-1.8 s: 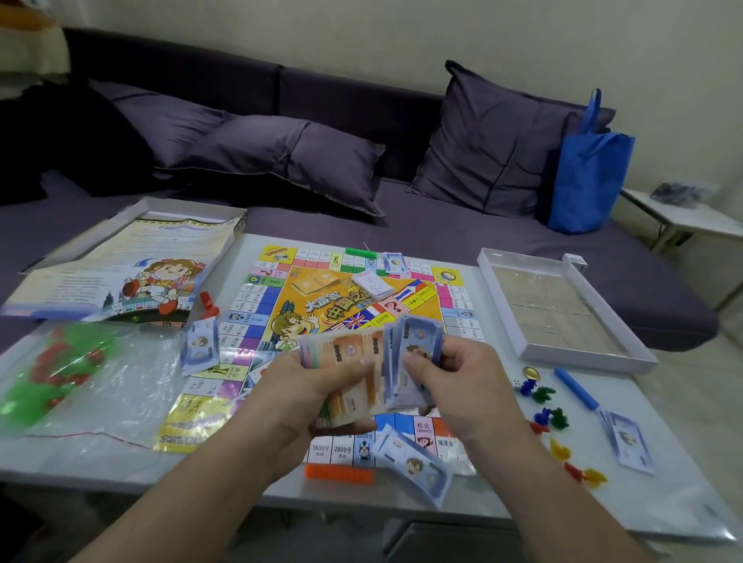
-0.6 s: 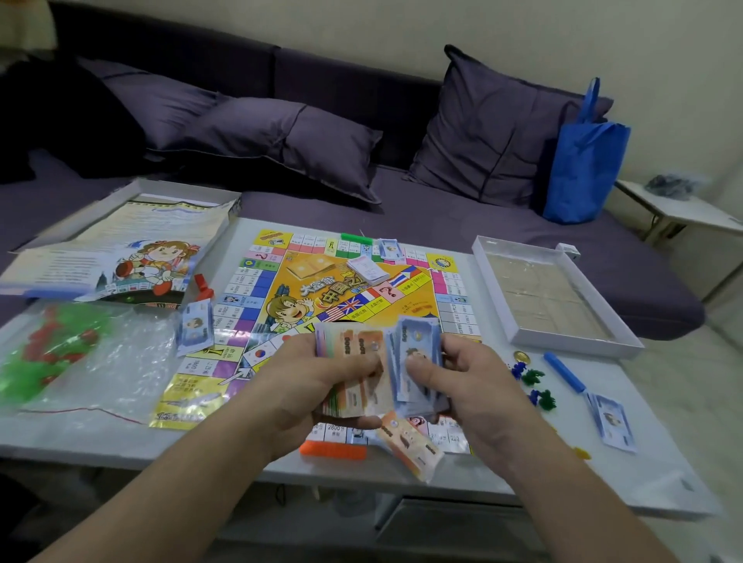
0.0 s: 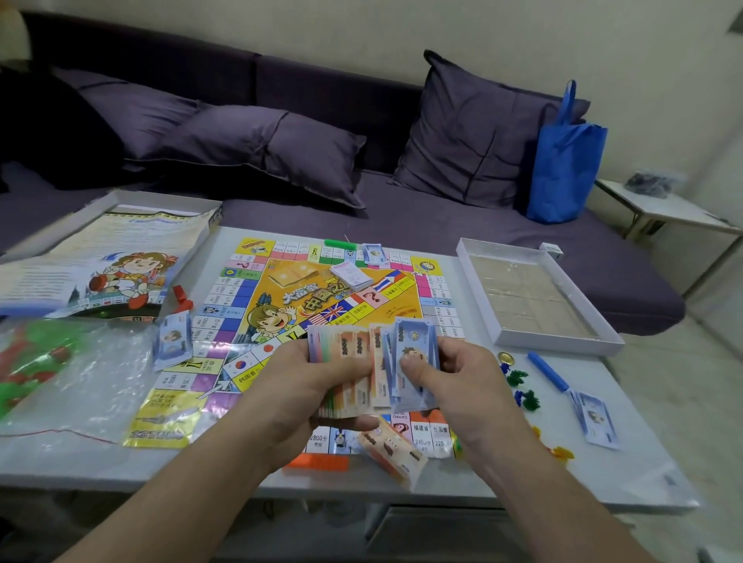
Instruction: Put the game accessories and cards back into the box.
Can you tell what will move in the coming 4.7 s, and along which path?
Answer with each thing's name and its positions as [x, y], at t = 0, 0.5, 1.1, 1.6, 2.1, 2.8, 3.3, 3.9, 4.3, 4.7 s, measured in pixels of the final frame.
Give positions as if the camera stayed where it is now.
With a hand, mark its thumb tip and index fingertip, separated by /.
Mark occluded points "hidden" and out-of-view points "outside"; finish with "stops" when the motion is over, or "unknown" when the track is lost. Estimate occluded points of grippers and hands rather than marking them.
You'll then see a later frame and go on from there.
multicolored stack of play money: [341, 369] [392, 366] [430, 375] [423, 375] [397, 361] [339, 341] [329, 329] [299, 265] [297, 270] [307, 285]
blue-topped stack of play money: [412, 364] [461, 365] [619, 414] [613, 394] [450, 362] [395, 336] [393, 326] [391, 244] [382, 253] [364, 275]
orange play banknotes: [378, 366] [427, 365] [588, 415] [591, 416] stops
orange play banknotes: hidden hidden hidden hidden hidden hidden [361, 312] [373, 247] [371, 255] [371, 255]
left hand: [371, 365]/[368, 356] [425, 361]/[415, 355] [460, 370]/[449, 360] [454, 368]/[447, 360] [431, 339]/[425, 347] [366, 336]/[355, 332] [354, 321]/[344, 323] [308, 262]/[307, 267] [310, 265]/[305, 268] [326, 281]/[328, 277]
right hand: [406, 351]/[402, 345] [450, 354]/[452, 340] [618, 412]/[621, 418] [607, 389]/[607, 388] [440, 352]/[440, 342] [388, 324]/[385, 314] [386, 322]/[382, 312] [389, 250]/[389, 252] [384, 257]/[385, 257] [353, 274]/[348, 269]

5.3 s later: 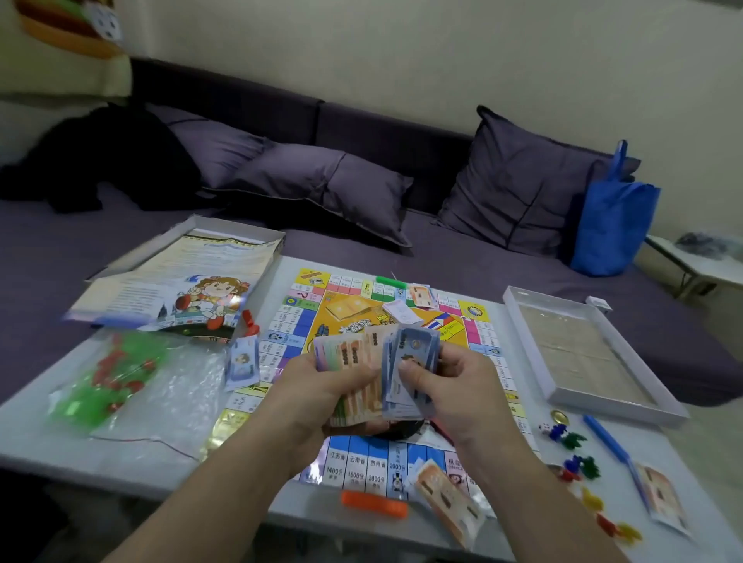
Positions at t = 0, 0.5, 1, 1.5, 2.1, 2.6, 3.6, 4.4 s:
multicolored stack of play money: [351, 374] [258, 358] [185, 327] [237, 335] [365, 376] [391, 384] [384, 386] [399, 396]
blue-topped stack of play money: [411, 371] [345, 352] [257, 356] [317, 327] [417, 379] [448, 383] [486, 407] [473, 462]
orange play banknotes: hidden [316, 352] [242, 377] [242, 372] [242, 365] stops
green play banknote: hidden hidden hidden hidden hidden hidden [438, 412] [434, 500]
left hand: [378, 372]/[369, 366] [283, 347]/[274, 347] [206, 307]/[195, 310] [268, 317]/[259, 319] [390, 376]/[392, 371] [418, 383]/[413, 372] [412, 387]/[393, 377] [426, 400]/[408, 386]
right hand: [403, 365]/[400, 350] [339, 347]/[334, 340] [255, 358]/[257, 365] [307, 322]/[309, 315] [412, 372]/[407, 361] [439, 371]/[434, 370] [477, 396]/[475, 405] [474, 455]/[469, 460]

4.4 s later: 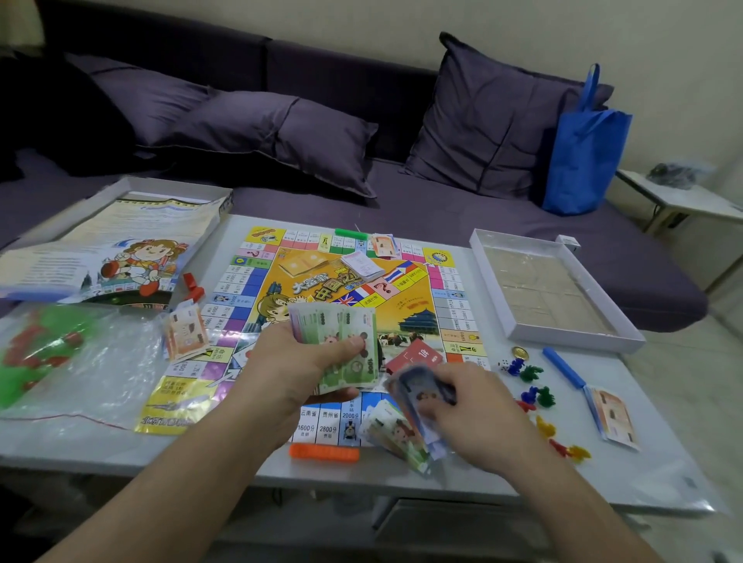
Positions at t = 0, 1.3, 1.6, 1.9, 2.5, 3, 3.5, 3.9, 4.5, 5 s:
multicolored stack of play money: [339, 345] [462, 379] [455, 375] [404, 344] [305, 263] [300, 266] [296, 271] [291, 269] [201, 261] [113, 258]
blue-topped stack of play money: [423, 403] [636, 413] [545, 371] [460, 358] [401, 241] [403, 244] [376, 288] [367, 296] [286, 274] [201, 319]
green play banknote: hidden hidden hidden hidden [358, 274] [358, 274] [328, 276] [302, 278] [260, 281] [168, 320]
left hand: [366, 345]/[350, 334] [491, 383]/[486, 371] [488, 375]/[476, 365] [438, 335]/[426, 332] [318, 263]/[327, 262] [312, 263]/[318, 259] [308, 268]/[312, 263] [300, 268]/[302, 261] [214, 263]/[218, 260] [127, 263]/[135, 261]
right hand: [424, 396]/[418, 402] [637, 413]/[633, 419] [536, 365]/[523, 355] [449, 350]/[449, 339] [399, 249]/[407, 251] [403, 248]/[403, 250] [374, 287]/[371, 284] [373, 294]/[370, 298] [282, 279]/[274, 269] [195, 319]/[189, 312]

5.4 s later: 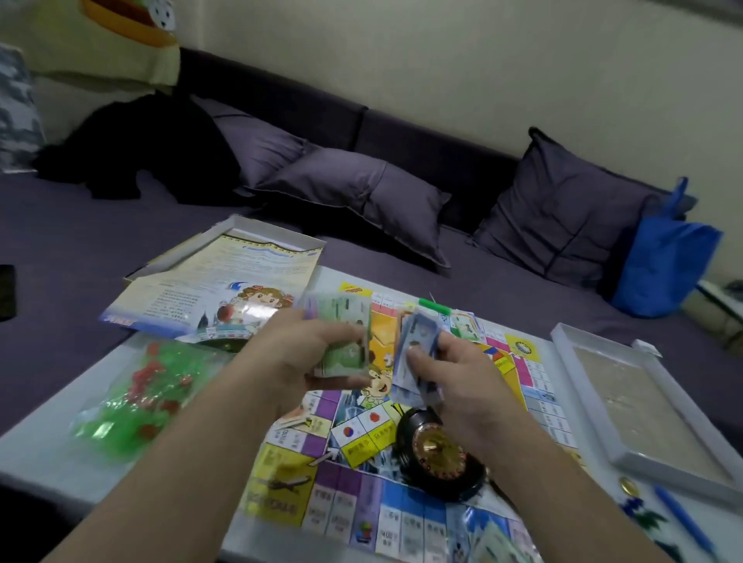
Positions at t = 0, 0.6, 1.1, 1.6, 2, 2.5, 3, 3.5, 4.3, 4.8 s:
multicolored stack of play money: [339, 334] [469, 425] [494, 431] [499, 433] [499, 430] [489, 433] [475, 440] [460, 440] [476, 456] [505, 483]
blue-topped stack of play money: [416, 358] [514, 432] [543, 444] [553, 444] [567, 443] [575, 450] [600, 472] [521, 546] [538, 538] [611, 502]
teal play banknotes: hidden hidden hidden hidden hidden hidden [502, 448] [473, 553] [473, 554] outside
left hand: [364, 339]/[356, 337] [497, 440]/[498, 425] [518, 442]/[517, 424] [523, 441]/[520, 421] [526, 443]/[515, 416] [516, 443]/[502, 422] [497, 448]/[481, 438] [484, 449]/[465, 433] [502, 464]/[476, 447] [545, 497]/[521, 479]
right hand: [408, 353]/[396, 345] [510, 430]/[499, 409] [534, 439]/[522, 415] [544, 440]/[533, 416] [553, 435]/[544, 414] [560, 438]/[557, 425] [584, 461]/[584, 452] [538, 561]/[526, 531] [546, 547]/[532, 520] [598, 504]/[578, 478]

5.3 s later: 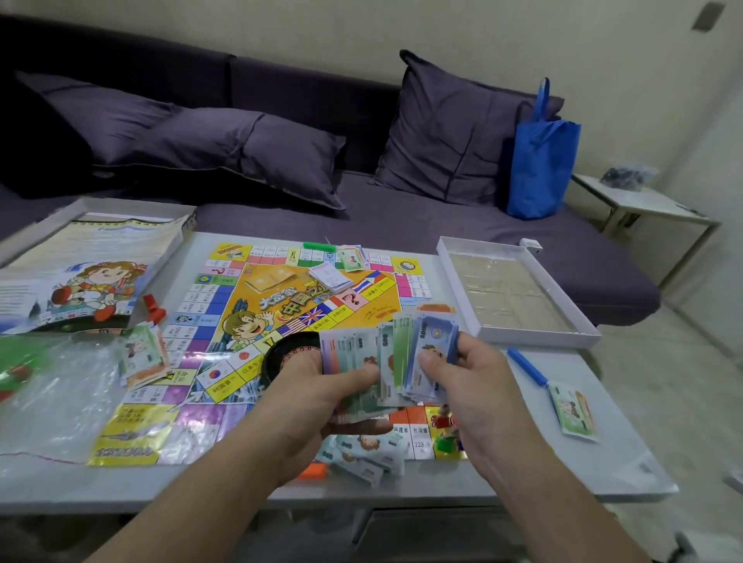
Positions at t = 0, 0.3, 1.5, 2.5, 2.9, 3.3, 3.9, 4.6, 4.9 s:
multicolored stack of play money: [354, 371] [367, 369] [410, 375] [406, 382] [396, 378] [347, 361] [250, 347] [256, 316] [266, 288]
blue-topped stack of play money: [431, 355] [441, 358] [543, 361] [607, 392] [457, 375] [409, 346] [329, 332] [378, 283] [372, 252]
teal play banknotes: [391, 362] [401, 357] [484, 350] [565, 413] stops
teal play banknotes: hidden hidden hidden hidden hidden hidden hidden [347, 277] [354, 257]
left hand: [378, 374]/[381, 365] [400, 377]/[393, 366] [443, 375]/[432, 364] [439, 381]/[429, 372] [431, 374]/[422, 375] [363, 370]/[364, 361] [281, 341]/[275, 337] [267, 314]/[268, 305] [276, 282]/[282, 277]
right hand: [423, 349]/[416, 336] [434, 349]/[428, 338] [537, 358]/[534, 350] [604, 401]/[598, 396] [447, 371]/[439, 356] [401, 339]/[393, 332] [322, 333]/[311, 321] [372, 289]/[363, 284] [374, 265]/[376, 259]

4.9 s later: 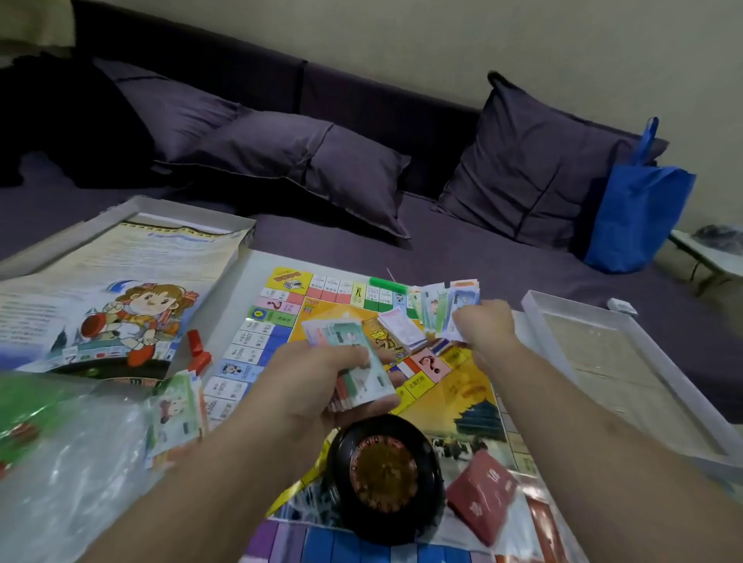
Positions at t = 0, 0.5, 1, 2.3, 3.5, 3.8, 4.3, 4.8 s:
multicolored stack of play money: [352, 363] [354, 368] [345, 413] [156, 488] [219, 486] [312, 501] [401, 496] [398, 500]
blue-topped stack of play money: [462, 308] [467, 313] [440, 397] [283, 444] [349, 456] [420, 477] [481, 488] [510, 491]
teal play banknotes: hidden hidden hidden [245, 433] [182, 416] stops
left hand: [367, 359]/[373, 350] [372, 366]/[376, 359] [395, 417]/[382, 400] [184, 490]/[195, 472] [272, 484]/[277, 462] [339, 518]/[347, 485] [457, 510]/[436, 476] [459, 522]/[440, 469]
right hand: [462, 324]/[465, 317] [473, 317]/[475, 318] [429, 398]/[412, 381] [277, 444]/[260, 442] [329, 454]/[314, 434] [405, 464]/[389, 452] [470, 479]/[451, 453] [500, 483]/[482, 464]

